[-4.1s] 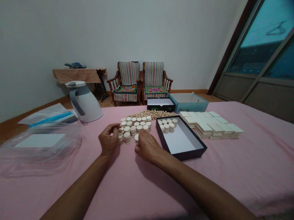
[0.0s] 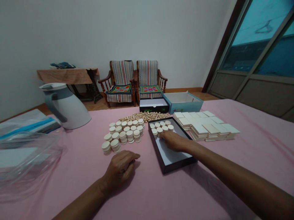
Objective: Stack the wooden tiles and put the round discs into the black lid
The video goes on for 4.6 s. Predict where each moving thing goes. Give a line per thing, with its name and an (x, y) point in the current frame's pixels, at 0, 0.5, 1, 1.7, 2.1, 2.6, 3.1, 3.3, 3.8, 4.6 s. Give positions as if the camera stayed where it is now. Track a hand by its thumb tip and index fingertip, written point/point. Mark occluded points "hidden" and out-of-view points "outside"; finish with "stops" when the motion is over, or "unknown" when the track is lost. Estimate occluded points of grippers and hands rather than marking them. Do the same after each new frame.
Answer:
stack of round wooden discs: (115, 145) (115, 145) (115, 145) (115, 145) (115, 145) (114, 147) (122, 143) (145, 130) (162, 138) (158, 140)
left hand: (134, 161)/(140, 159) (135, 162)/(140, 159) (132, 159)/(138, 156) (96, 139)/(102, 132) (95, 139)/(100, 132) (97, 140)/(103, 134) (101, 141)/(106, 135) (108, 144)/(113, 138) (116, 146)/(122, 143) (117, 148)/(124, 145)
right hand: (167, 140)/(161, 140) (164, 140)/(157, 141) (172, 130)/(167, 132) (134, 158)/(127, 153) (116, 155)/(118, 145) (115, 152)/(117, 143) (121, 150)/(123, 142) (143, 137)/(144, 130) (163, 144)/(162, 138) (166, 145)/(161, 140)

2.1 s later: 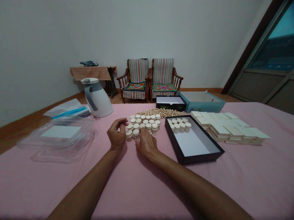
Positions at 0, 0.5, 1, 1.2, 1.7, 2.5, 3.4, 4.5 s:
stack of round wooden discs: (136, 134) (135, 135) (145, 131) (167, 121) (179, 132) (175, 134) stops
left hand: (123, 125)/(126, 120) (124, 126)/(128, 121) (128, 127)/(132, 123) (133, 130)/(138, 126) (140, 133)/(145, 131) (141, 134)/(147, 132) (141, 134)/(147, 132) (151, 141)/(155, 137)
right hand: (138, 141)/(140, 133) (136, 138)/(138, 132) (144, 136)/(146, 130) (165, 127)/(166, 121) (181, 137)/(180, 132) (183, 139)/(178, 134) (186, 131)/(180, 131) (205, 128)/(197, 126)

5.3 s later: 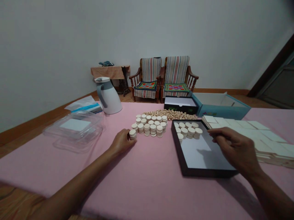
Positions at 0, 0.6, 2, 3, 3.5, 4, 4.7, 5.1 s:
stack of round wooden discs: (133, 134) (142, 143) (177, 133) (196, 148) (196, 146) (191, 142) (187, 137) (186, 138)
left hand: (135, 139)/(132, 137) (144, 151)/(143, 143) (175, 139)/(181, 135) (194, 145)/(198, 147) (194, 138)/(198, 129) (167, 143)/(170, 142) (167, 147)/(170, 146) (165, 146)/(169, 145)
right hand: (218, 136)/(210, 133) (217, 137)/(208, 133) (219, 137)/(210, 135) (219, 138)/(208, 135) (217, 151)/(204, 151) unknown

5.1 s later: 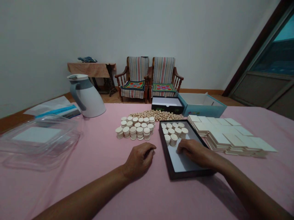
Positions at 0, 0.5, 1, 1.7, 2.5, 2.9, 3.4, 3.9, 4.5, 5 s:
stack of round wooden discs: (152, 120) (152, 120) (152, 120) (152, 120) (151, 121) (152, 121) (152, 121) (162, 123) (181, 125) (184, 146)
left hand: (152, 151)/(157, 150) (147, 147)/(152, 146) (149, 150)/(153, 150) stops
right hand: (184, 150)/(178, 153) (187, 152)/(180, 154) (186, 152)/(180, 154) (155, 122)/(150, 119) (153, 123)/(151, 119) (153, 124)/(151, 119) (156, 126)/(150, 122) (154, 127)/(151, 124) (185, 128)/(178, 125) (189, 150)/(180, 146)

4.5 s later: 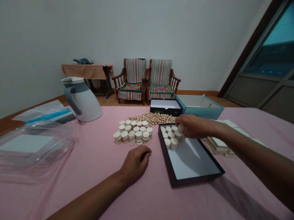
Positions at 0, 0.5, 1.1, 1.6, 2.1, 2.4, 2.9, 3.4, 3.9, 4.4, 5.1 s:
stack of round wooden discs: (181, 129) (185, 150) (187, 149) (183, 144) (182, 142) stops
left hand: (148, 154)/(152, 155) (149, 153)/(153, 154) (149, 154)/(153, 155) (149, 153)/(153, 154) (148, 154)/(153, 154) (149, 154)/(153, 155) (149, 154)/(153, 154) (148, 154)/(152, 154) (138, 157)/(145, 158) (136, 155)/(143, 153) (136, 154)/(144, 153)
right hand: (185, 132)/(178, 129) (190, 155)/(181, 150) (201, 155)/(195, 158) (194, 157)/(186, 159) (193, 151)/(188, 153) (195, 149)/(188, 151) (192, 152)/(185, 156) (187, 159)/(176, 160) (182, 144)/(175, 145) (153, 136)/(149, 130) (151, 136)/(148, 132)

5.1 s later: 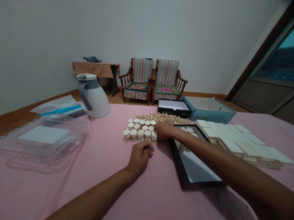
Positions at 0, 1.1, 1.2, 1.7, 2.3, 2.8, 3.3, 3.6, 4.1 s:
stack of round wooden discs: (157, 131) (181, 128) (192, 132) (201, 149) (200, 150) (203, 150) (198, 144) stops
right hand: (160, 136)/(157, 132) (184, 131)/(179, 127) (195, 136)/(189, 132) (207, 152)/(199, 148) (206, 154)/(197, 146) (214, 162)/(212, 168) (204, 152)/(202, 157) (203, 151)/(200, 156) (200, 153)/(193, 157)

